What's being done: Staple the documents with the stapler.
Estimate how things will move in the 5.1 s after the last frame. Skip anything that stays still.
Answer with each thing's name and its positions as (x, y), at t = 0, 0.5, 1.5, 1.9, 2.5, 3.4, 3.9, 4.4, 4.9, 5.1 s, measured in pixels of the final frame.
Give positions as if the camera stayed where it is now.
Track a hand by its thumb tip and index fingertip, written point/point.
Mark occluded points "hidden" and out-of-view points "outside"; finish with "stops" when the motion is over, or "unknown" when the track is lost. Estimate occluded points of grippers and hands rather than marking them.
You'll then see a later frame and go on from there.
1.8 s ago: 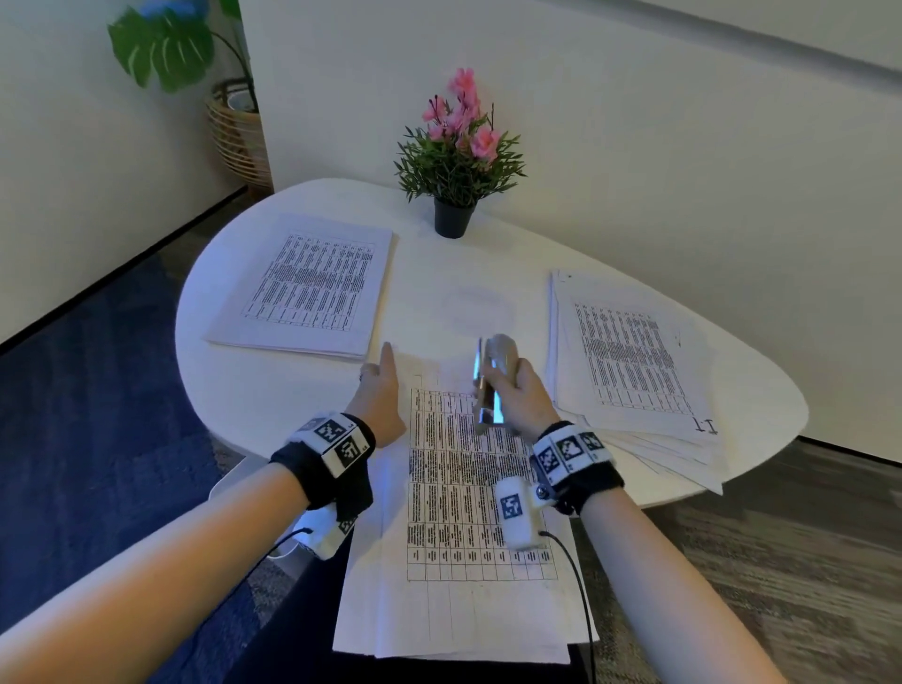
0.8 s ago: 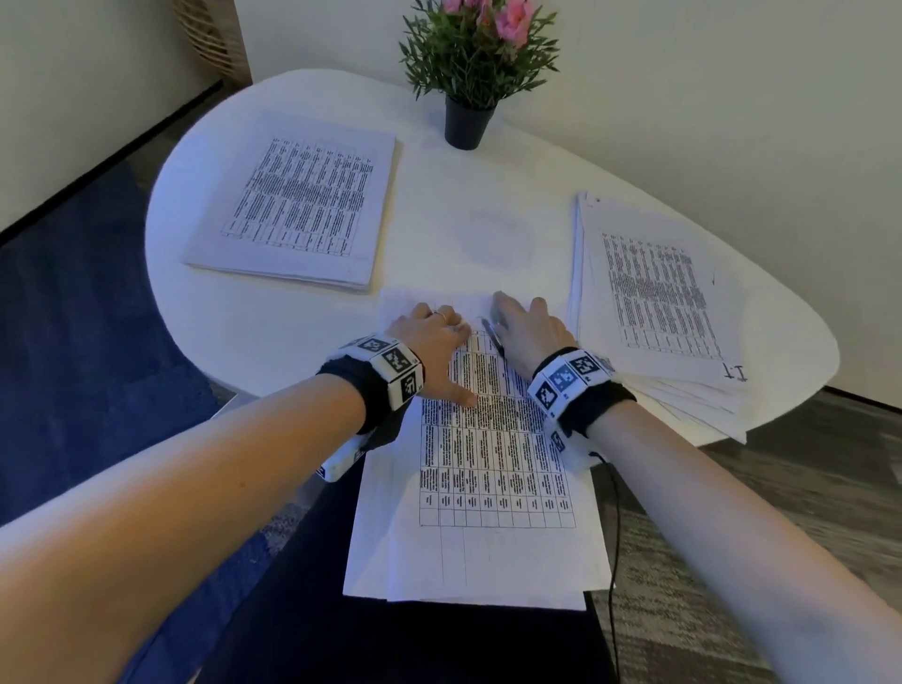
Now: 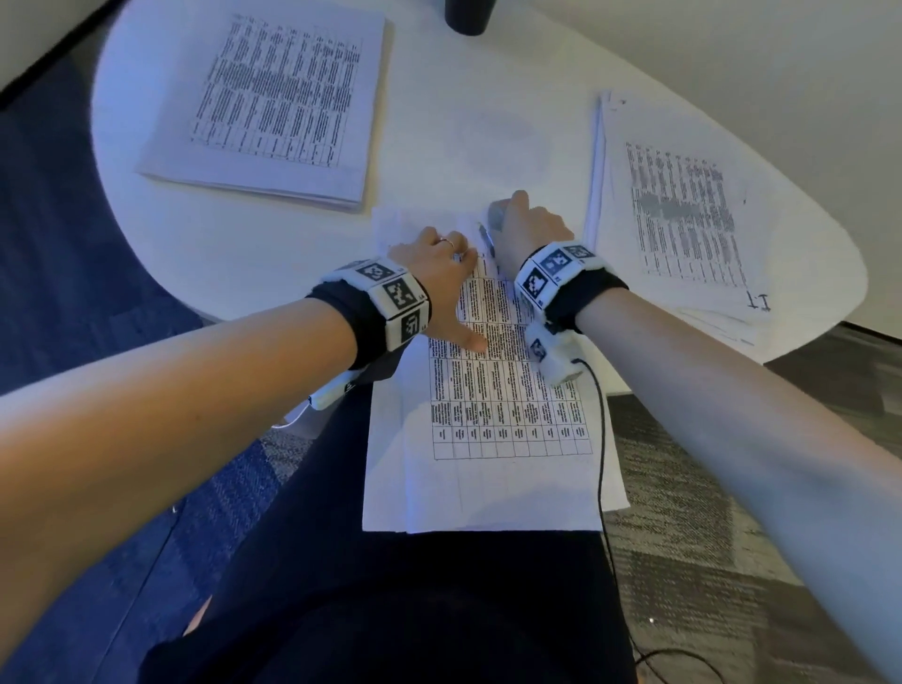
gray stapler: (498, 230) (492, 201) (480, 210) (464, 203) (474, 207) (470, 210) (463, 198) (461, 192) (470, 183) (491, 196)
stack of printed documents: (489, 374) (486, 370) (476, 350) (474, 344) (474, 344) (471, 347) (474, 343) stops
left hand: (489, 344)/(471, 249) (485, 342)/(471, 252) (485, 310)/(444, 190) (468, 296)/(437, 203) (469, 297)/(436, 201) (467, 295)/(435, 204) (467, 295)/(429, 215) (468, 287)/(430, 210) (467, 286)/(432, 190) (477, 258)/(440, 190)
right hand: (500, 233)/(518, 210) (493, 196)/(515, 181) (483, 216)/(494, 188) (472, 202)/(480, 179) (485, 206)/(492, 185) (470, 206)/(483, 200) (468, 190)/(479, 182) (455, 169)/(480, 170) (459, 149)/(482, 136) (484, 199)/(491, 161)

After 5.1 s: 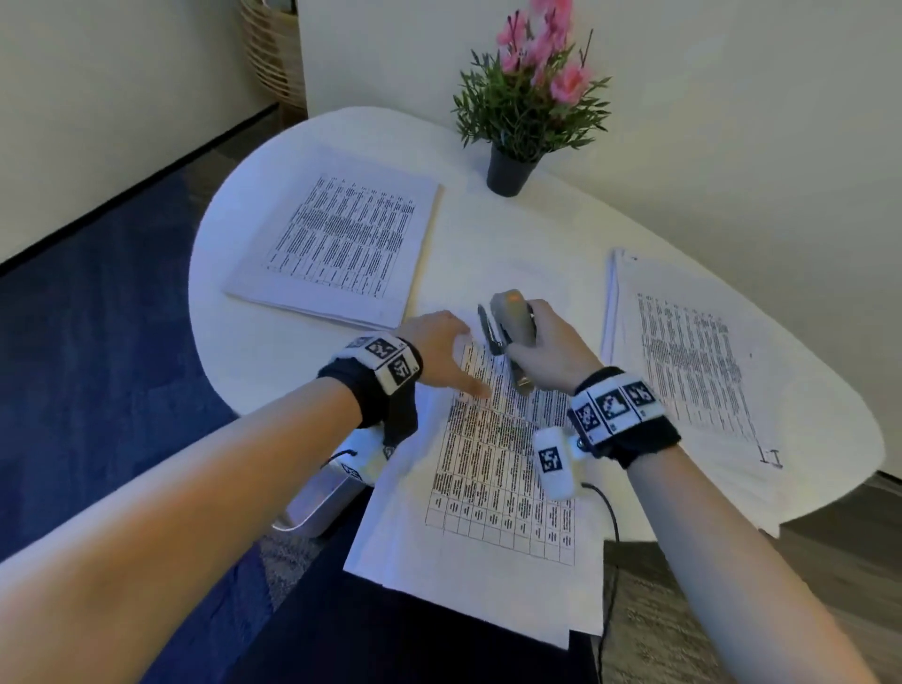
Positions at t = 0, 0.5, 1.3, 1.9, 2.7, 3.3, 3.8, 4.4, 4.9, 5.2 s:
gray stapler: (512, 336) (491, 369) (563, 377) (569, 394) (690, 438) (724, 495) stops
stack of printed documents: (489, 465) (490, 474) (488, 457) (495, 457) (497, 456) (481, 443) (538, 323) (589, 329) (578, 334) (615, 306)
left hand: (494, 393)/(467, 325) (483, 395)/(472, 388) (262, 482)/(268, 474) (412, 444)/(399, 432) (449, 487)/(436, 420) (444, 458)/(431, 404) (498, 392)/(384, 291) (556, 223)/(530, 38) (563, 156)/(555, 90) (586, 130)/(522, 7)
right hand: (505, 343)/(513, 310) (503, 398)/(484, 354) (532, 469)/(552, 429) (551, 424)/(564, 406) (675, 412)/(674, 420) (512, 448)/(557, 445) (590, 386)/(623, 364) (696, 296)/(708, 282) (699, 296)/(738, 278) (763, 267)/(805, 270)

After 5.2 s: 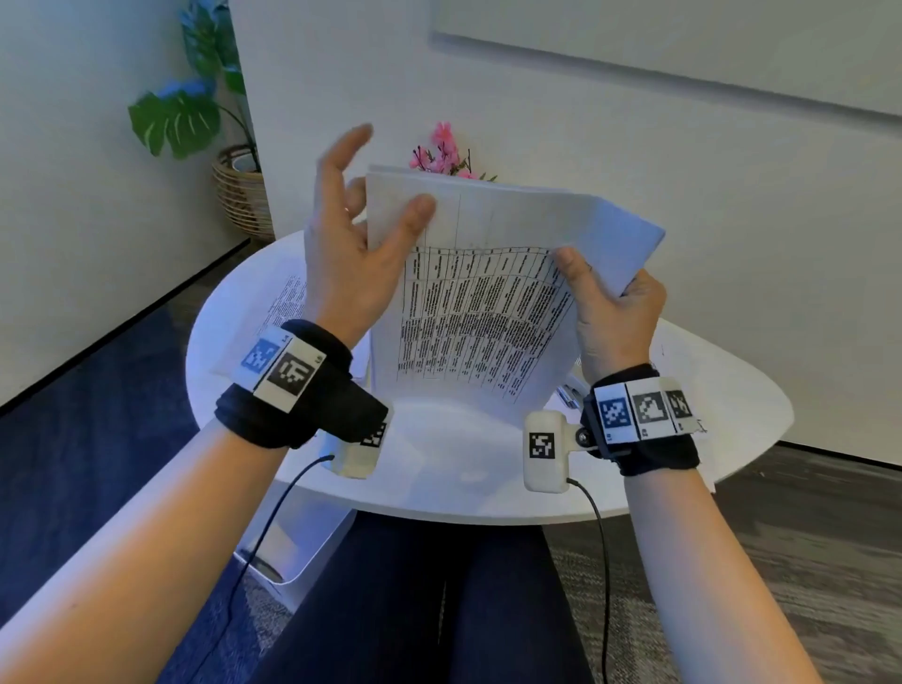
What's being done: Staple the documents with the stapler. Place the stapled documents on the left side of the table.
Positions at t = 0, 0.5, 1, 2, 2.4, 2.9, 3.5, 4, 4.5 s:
gray stapler: (571, 395) hidden hidden (573, 385) (577, 384) (726, 257) (669, 262) (651, 265) (598, 377)
stack of printed documents: (486, 299) (470, 322) (485, 308) (459, 322) (459, 347) (507, 396) (517, 410) (516, 430) (420, 348)
left hand: (420, 197)/(377, 148) (432, 229)/(387, 182) (445, 263)/(434, 250) (379, 384)/(386, 399) (371, 394)/(368, 419) (410, 404)/(405, 431) (421, 409)/(413, 436) (417, 417)/(409, 440) (342, 392)/(337, 410)
right hand: (560, 256)/(576, 251) (526, 287)/(543, 269) (515, 314)/(530, 306) (569, 365)/(583, 369) (569, 392)/(590, 396) (689, 229)/(683, 249) (660, 222)/(647, 239) (652, 226)/(631, 260) (595, 369)/(606, 365)

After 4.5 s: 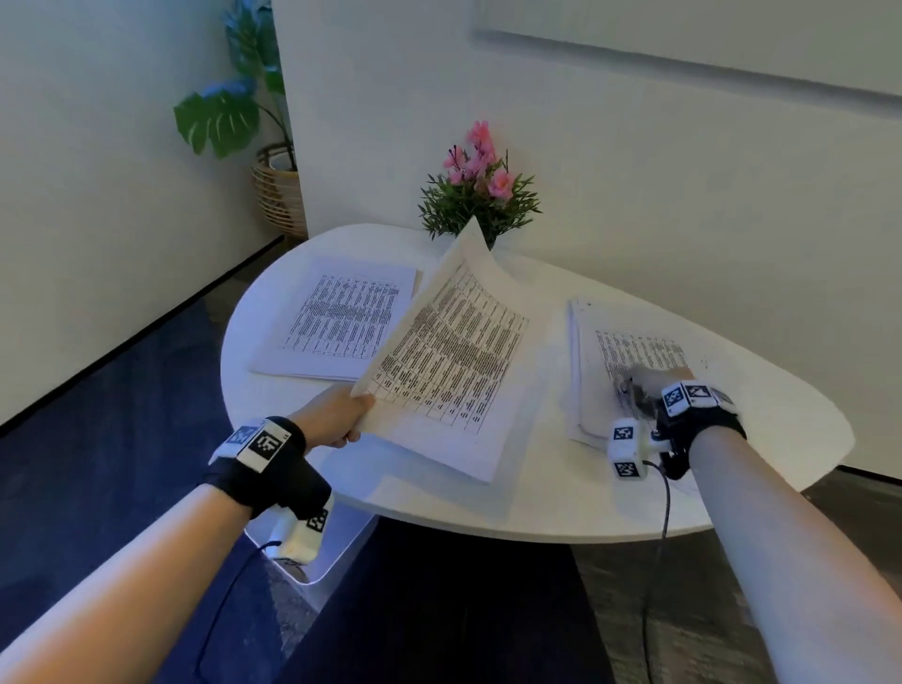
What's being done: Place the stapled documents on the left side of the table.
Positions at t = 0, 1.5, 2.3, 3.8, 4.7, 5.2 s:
gray stapler: (637, 391) (624, 385) (618, 360) hidden (776, 417) (776, 417)
stack of printed documents: (451, 353) (329, 305) (343, 314) stops
stack of printed documents marked IT: (641, 364) (641, 364) (641, 364) (651, 372) (639, 369) (637, 386)
left hand: (371, 396)/(366, 414) (287, 419)/(285, 404) (284, 424)/(281, 399) (306, 423)/(285, 400) (302, 423)/(288, 397) (409, 406)/(402, 391)
right hand: (634, 381)/(646, 377) (381, 349)/(385, 347) (604, 365)/(621, 356) (695, 397)/(730, 424) (714, 403)/(717, 406) (678, 426)/(702, 421)

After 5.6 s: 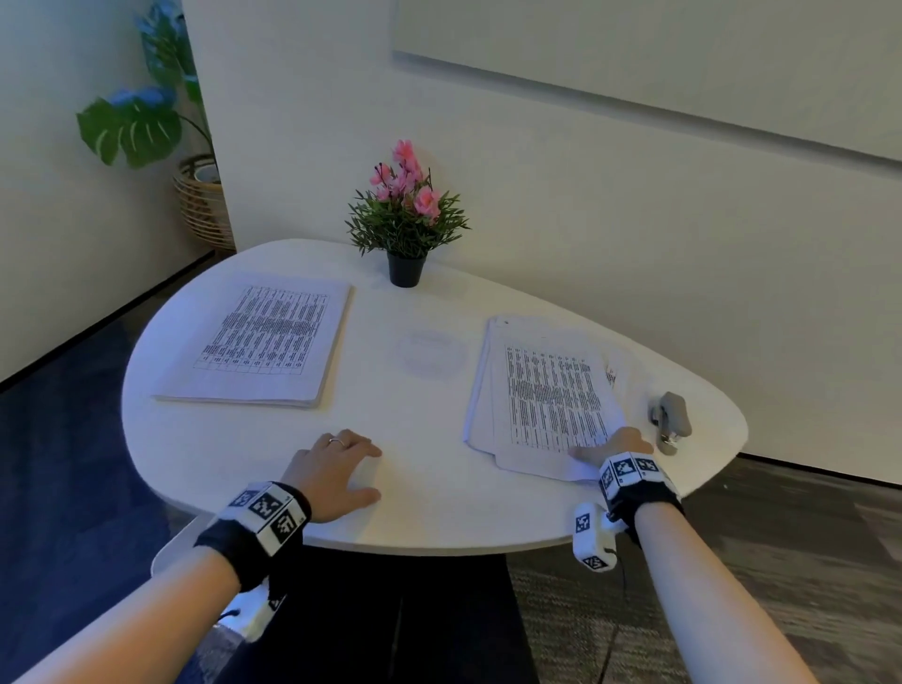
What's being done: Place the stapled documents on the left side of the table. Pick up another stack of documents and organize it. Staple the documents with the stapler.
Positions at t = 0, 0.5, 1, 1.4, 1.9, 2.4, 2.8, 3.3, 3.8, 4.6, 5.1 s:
gray stapler: (671, 420) (671, 420) (671, 420) (671, 420) (669, 415) (667, 411) (643, 380) (484, 428) (447, 424) (427, 419) (420, 403)
stack of printed documents marked IT: (550, 399) (514, 376) (426, 360) (456, 367) (441, 328) (413, 353) (437, 480) (430, 538) (432, 535) (430, 547) (429, 533)
left hand: (383, 487)/(382, 446) (414, 419)/(397, 415) (398, 366)/(406, 350) (417, 359)/(405, 318) (414, 313)/(404, 322) (339, 307)/(340, 289) (378, 410)/(362, 390) (381, 458)/(356, 399) (400, 486)/(400, 414) (410, 501)/(396, 421) (409, 498)/(395, 416)
right hand: (559, 451)/(609, 450) (587, 410)/(586, 399) (521, 425)/(544, 405) (553, 341)/(567, 347) (610, 365)/(623, 362) (673, 409)/(675, 431) (640, 386)/(636, 390) (492, 420)/(502, 422) (449, 431)/(462, 416) (428, 418)/(440, 413) (416, 401)/(440, 400)

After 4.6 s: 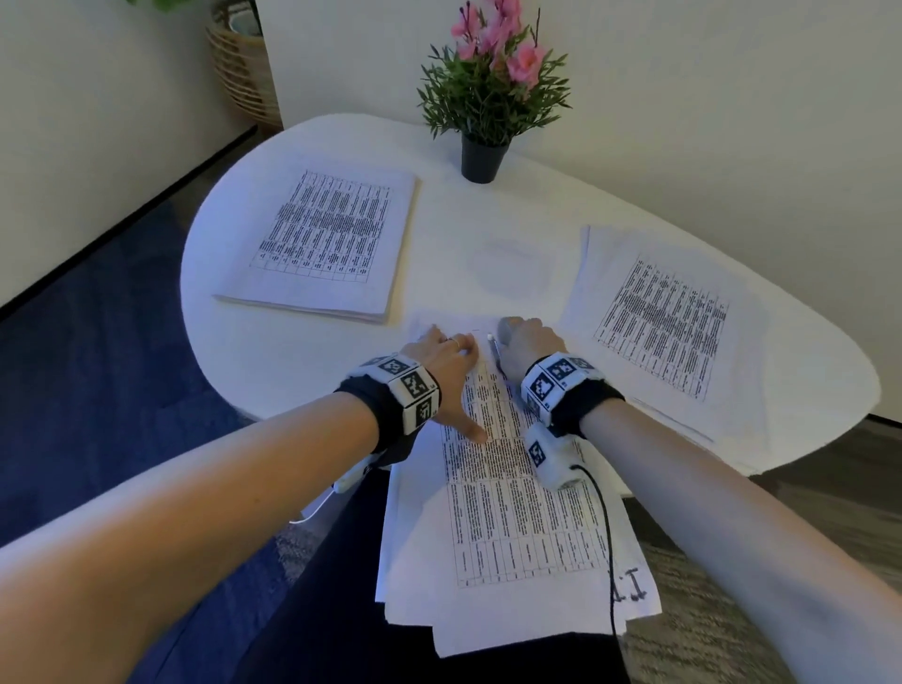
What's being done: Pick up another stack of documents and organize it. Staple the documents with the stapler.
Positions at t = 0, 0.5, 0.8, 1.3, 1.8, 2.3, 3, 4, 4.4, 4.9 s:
gray stapler: (506, 346) (500, 327) (492, 334) (494, 333) (488, 321) (482, 309) (478, 372) (627, 359) stops
stack of printed documents marked IT: (510, 487) (509, 472) (507, 471) (510, 472) (509, 468) (506, 469) (508, 476) (503, 462) stops
left hand: (491, 438)/(473, 346) (490, 435)/(472, 340) (481, 434)/(465, 343) (481, 433)/(462, 338) (484, 434)/(458, 344) (479, 422)/(464, 331) (470, 397)/(464, 390) (271, 448)/(274, 458) (377, 406)/(373, 393) (420, 408)/(389, 372)
right hand: (507, 345)/(521, 341) (496, 325)/(522, 325) (488, 335)/(513, 325) (495, 336)/(516, 328) (490, 316)/(508, 308) (477, 306)/(492, 295) (494, 401)/(469, 357) (526, 430)/(591, 405) (514, 438)/(576, 428) (522, 436)/(574, 398)

